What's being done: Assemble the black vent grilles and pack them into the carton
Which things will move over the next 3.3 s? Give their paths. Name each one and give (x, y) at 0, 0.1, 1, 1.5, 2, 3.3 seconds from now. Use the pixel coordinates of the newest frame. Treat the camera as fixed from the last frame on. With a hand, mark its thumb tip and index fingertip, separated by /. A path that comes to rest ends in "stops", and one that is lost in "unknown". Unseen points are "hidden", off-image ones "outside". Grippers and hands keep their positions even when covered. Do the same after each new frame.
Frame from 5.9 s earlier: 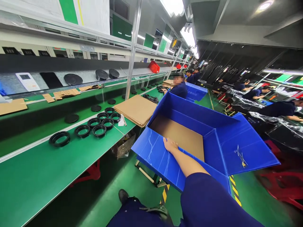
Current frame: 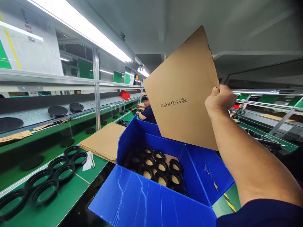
printed cardboard sheet: (185, 98) (178, 97) hidden hidden hidden hidden
right hand: (214, 84)/(218, 93) (208, 84)/(212, 93) unknown

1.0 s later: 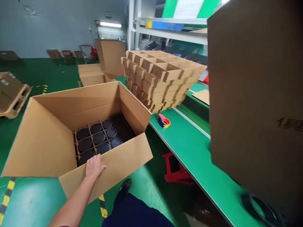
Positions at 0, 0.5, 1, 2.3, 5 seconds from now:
printed cardboard sheet: hidden hidden (61, 106) (99, 134) hidden
cardboard divider grid: (163, 63) (163, 63) (163, 63) (163, 63) (157, 72)
left hand: (106, 163)/(101, 154) (104, 163)/(103, 154) (104, 162)/(104, 155) (103, 162)/(103, 157) (156, 67)/(152, 67)

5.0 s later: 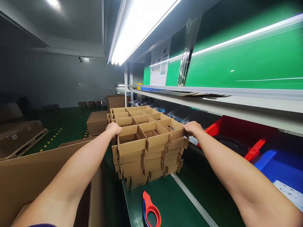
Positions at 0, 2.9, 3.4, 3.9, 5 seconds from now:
cardboard divider grid: (144, 125) outside outside outside (63, 215)
left hand: (119, 133)/(118, 131) outside unknown
right hand: (184, 128)/(185, 132) (63, 158)/(69, 159) unknown

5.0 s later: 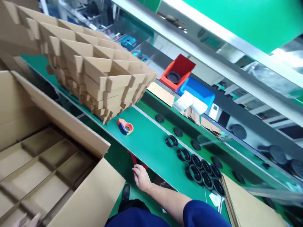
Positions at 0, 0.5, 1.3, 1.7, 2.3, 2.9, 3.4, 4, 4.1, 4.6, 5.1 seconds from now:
round black vent grille: (160, 118) (160, 118) (161, 117) (166, 119) (176, 142) (158, 136) (156, 137) stops
round black vent grille: (178, 132) (178, 132) (178, 132) (178, 132) (178, 132) (178, 132) (178, 132) (181, 131) (188, 142) (187, 155) (185, 152)
right hand: (136, 175)/(132, 169) (164, 181)/(162, 170) (168, 178)/(165, 173) (170, 177)/(166, 174) (175, 179)/(170, 174) (177, 178)/(171, 174) (177, 133)/(182, 129) (178, 134)/(184, 128) (184, 145)/(190, 137) (183, 157)/(189, 150) (181, 148)/(184, 147)

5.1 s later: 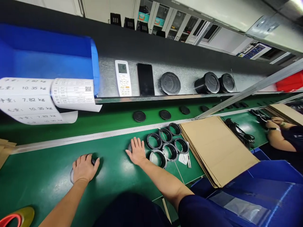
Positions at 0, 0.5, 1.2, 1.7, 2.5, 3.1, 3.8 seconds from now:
round black vent grille: (134, 149) (109, 161) stops
round black vent grille: (139, 116) (139, 116) (143, 122) (149, 141) (127, 144) (125, 147) (125, 147)
round black vent grille: (165, 114) (165, 114) (165, 114) (165, 114) (165, 114) (160, 112) (161, 124)
right hand: (126, 151)/(131, 140) (127, 124)/(133, 115) (139, 131)/(144, 116) (144, 149)/(151, 134) (120, 147)/(123, 136) (155, 114)/(164, 113) (157, 130)/(162, 118)

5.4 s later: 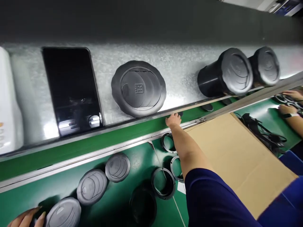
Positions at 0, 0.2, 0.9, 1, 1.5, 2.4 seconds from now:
round black vent grille: (174, 115) (173, 117) (161, 133) (159, 151) outside outside
black plastic ring: (143, 206) (143, 206) (143, 206) (143, 206) (140, 211) hidden
right hand: (166, 117)/(170, 113) (167, 117)/(169, 116) (163, 133)/(164, 130) (161, 148)/(163, 142) outside (124, 208)/(132, 188)

